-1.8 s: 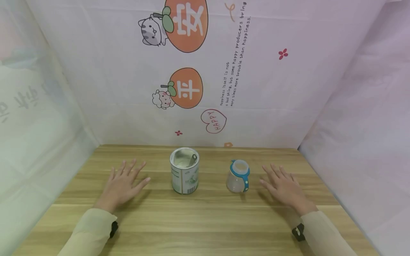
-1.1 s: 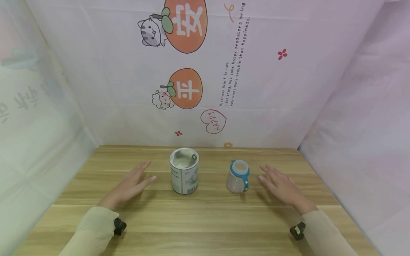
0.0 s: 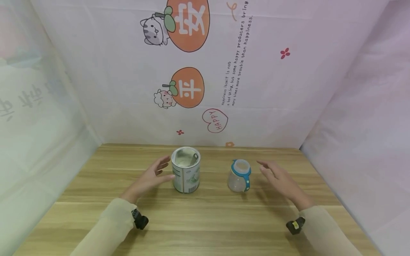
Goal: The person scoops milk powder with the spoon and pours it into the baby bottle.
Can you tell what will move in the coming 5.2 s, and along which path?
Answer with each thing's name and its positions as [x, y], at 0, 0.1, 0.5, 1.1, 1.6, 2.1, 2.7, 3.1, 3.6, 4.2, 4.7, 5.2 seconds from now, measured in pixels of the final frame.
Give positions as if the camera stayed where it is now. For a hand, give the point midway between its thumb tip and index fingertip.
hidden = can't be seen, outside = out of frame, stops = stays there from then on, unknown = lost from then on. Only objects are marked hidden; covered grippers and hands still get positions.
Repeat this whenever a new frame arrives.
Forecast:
left hand: [176, 165] [179, 165] [185, 161] unknown
right hand: [264, 164] [263, 163] [263, 163] [257, 158] [243, 154] [224, 155] [202, 154] [197, 156] [198, 158] [196, 159] [194, 161] [194, 155]

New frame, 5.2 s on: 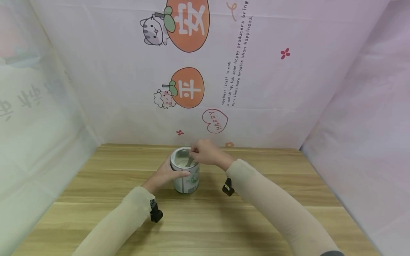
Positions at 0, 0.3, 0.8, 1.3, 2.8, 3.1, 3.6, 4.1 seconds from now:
small metal measuring spoon: [190, 160] [191, 158] [191, 155] [192, 153] [202, 144] [211, 141] [230, 141] [244, 145]
right hand: [194, 155] [196, 153] [200, 148] [202, 148] [213, 137] [223, 134] [242, 134] [257, 140]

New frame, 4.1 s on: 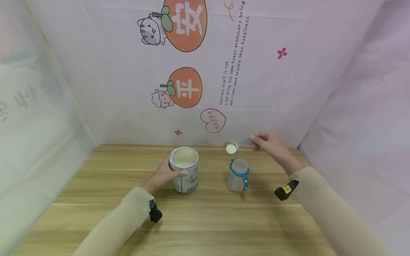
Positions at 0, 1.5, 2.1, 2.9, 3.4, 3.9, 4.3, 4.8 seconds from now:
small metal measuring spoon: [242, 144] [251, 158] [249, 161] stops
right hand: [255, 139] [263, 151] [259, 156] [257, 162] [256, 166] [255, 166] [257, 166] [261, 161]

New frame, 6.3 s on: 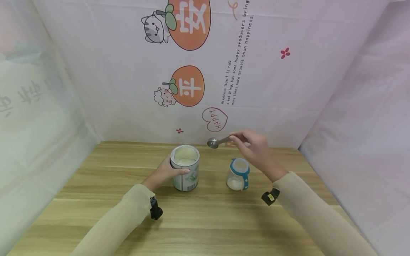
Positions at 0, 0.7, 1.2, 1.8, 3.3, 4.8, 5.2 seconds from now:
small metal measuring spoon: [222, 141] [200, 145] [193, 152] [192, 155] [185, 161] [187, 158] [191, 156]
right hand: [235, 138] [212, 139] [206, 147] [201, 148] [189, 159] [194, 152] [199, 149]

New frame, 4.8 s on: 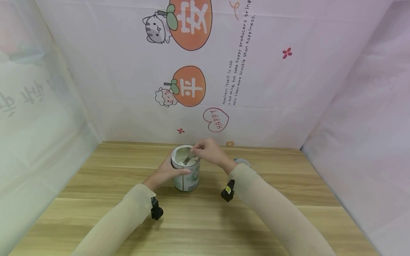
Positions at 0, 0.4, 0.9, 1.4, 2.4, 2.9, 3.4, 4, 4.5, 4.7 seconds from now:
small metal measuring spoon: [188, 159] [192, 156] [193, 152] [194, 155] [195, 152] [196, 153] [197, 150] [202, 147] [212, 146] [217, 146]
right hand: [195, 152] [200, 149] [205, 146] [205, 147] [208, 145] [208, 145] [210, 144] [216, 140] [227, 139] [231, 139]

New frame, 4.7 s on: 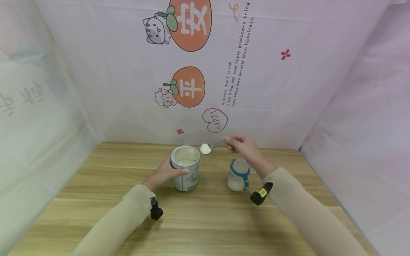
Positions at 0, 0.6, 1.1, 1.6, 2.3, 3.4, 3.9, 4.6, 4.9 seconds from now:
small metal measuring spoon: [217, 146] [235, 148] [247, 152] [252, 156] [253, 158] [250, 162] stops
right hand: [231, 139] [250, 143] [263, 148] [268, 150] [268, 152] [263, 158] [260, 162] [259, 164] [259, 165]

